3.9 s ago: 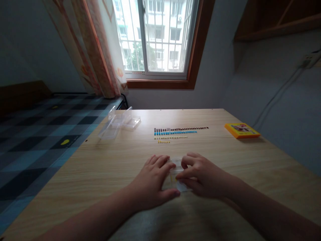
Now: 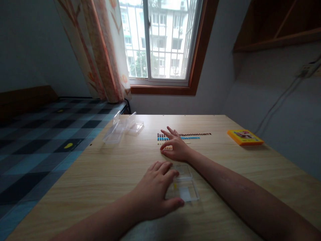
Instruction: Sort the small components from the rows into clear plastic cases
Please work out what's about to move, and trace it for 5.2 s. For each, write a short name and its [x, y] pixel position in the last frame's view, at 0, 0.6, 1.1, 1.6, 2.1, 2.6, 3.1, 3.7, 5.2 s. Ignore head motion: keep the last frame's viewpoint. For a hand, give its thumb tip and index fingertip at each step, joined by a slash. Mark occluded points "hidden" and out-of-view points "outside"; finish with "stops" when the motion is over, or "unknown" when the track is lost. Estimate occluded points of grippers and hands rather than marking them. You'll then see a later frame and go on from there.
small yellow component: [161, 149] [183, 189] [182, 186] [178, 185] stops
small yellow component: [164, 148] [164, 148] [164, 148] [164, 148] [164, 148] [164, 148] [164, 148] [164, 148] [172, 151]
right hand: [163, 152]/[161, 151] [186, 191]/[183, 191] [188, 187]/[184, 189] [185, 188]/[179, 188] [185, 187]/[178, 187] [185, 188]/[179, 188] [185, 185]/[179, 186] [183, 151]/[179, 149] [174, 152]/[173, 153]

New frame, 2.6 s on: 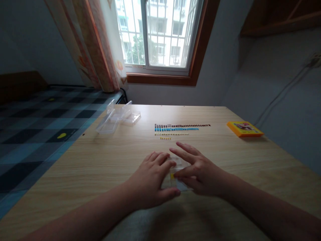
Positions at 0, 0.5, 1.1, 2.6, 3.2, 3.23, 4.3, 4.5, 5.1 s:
small yellow component: [161, 139] [161, 139] [161, 139] [169, 142] [178, 180] [178, 179] [174, 178] stops
right hand: [181, 179]/[175, 179] [181, 175]/[175, 176] [180, 143]/[176, 140] [171, 143]/[170, 144] [181, 178]/[180, 183] [181, 178]/[180, 183] [183, 182]/[176, 183] [183, 181]/[179, 184] [182, 182]/[178, 186]

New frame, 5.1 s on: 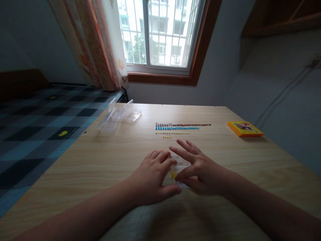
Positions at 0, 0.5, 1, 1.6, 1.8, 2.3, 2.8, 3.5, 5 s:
small yellow component: [171, 138] [171, 138] [171, 138] [171, 138] [171, 138] [171, 137] [179, 147] [178, 174] [176, 174]
right hand: [183, 180]/[178, 184] [182, 181]/[177, 184] [182, 184]/[175, 185] [185, 145]/[181, 145] [180, 143]/[176, 141] [172, 137]/[170, 138] [180, 147]/[179, 148] [184, 176]/[183, 181] [183, 177]/[180, 180]

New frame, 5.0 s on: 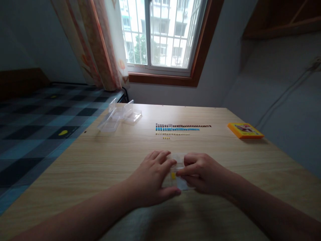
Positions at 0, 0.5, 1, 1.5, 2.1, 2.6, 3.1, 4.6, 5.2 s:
small yellow component: [170, 139] [170, 139] [170, 139] [169, 138] [182, 153] [179, 177] [180, 176] [176, 177] [175, 177]
right hand: [183, 178]/[180, 181] [182, 177]/[178, 179] [182, 148]/[178, 148] [170, 137]/[167, 139] [182, 153]/[181, 155] [184, 176]/[180, 180] [187, 179]/[182, 182] [184, 181]/[184, 186] [183, 180]/[181, 184]

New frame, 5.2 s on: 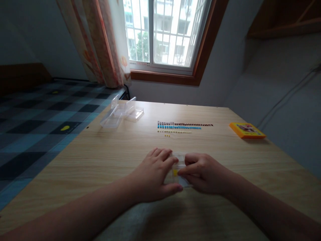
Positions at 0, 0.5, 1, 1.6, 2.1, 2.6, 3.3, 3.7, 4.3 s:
small yellow component: [170, 137] [170, 137] [170, 137] [170, 135] [174, 136] [182, 166] [182, 172] [181, 176] hidden
right hand: [185, 177]/[183, 181] [184, 175]/[182, 179] [189, 145]/[185, 146] [172, 135]/[169, 136] [175, 137]/[173, 139] [184, 167]/[182, 169] [185, 173]/[184, 176] [187, 178]/[183, 183] [186, 147]/[182, 149]

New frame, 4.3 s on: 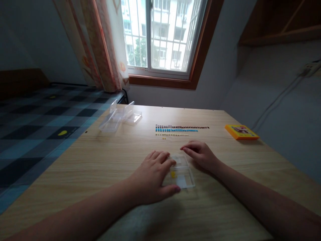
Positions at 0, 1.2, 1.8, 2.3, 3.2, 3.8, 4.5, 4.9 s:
small yellow component: [165, 139] [176, 143] [180, 177] [180, 176] [177, 178] [176, 177] stops
right hand: [183, 149]/[180, 152] [177, 143]/[177, 146] [183, 180]/[182, 183] [184, 177]/[181, 179] [180, 179]/[180, 182] [179, 178]/[178, 181] stops

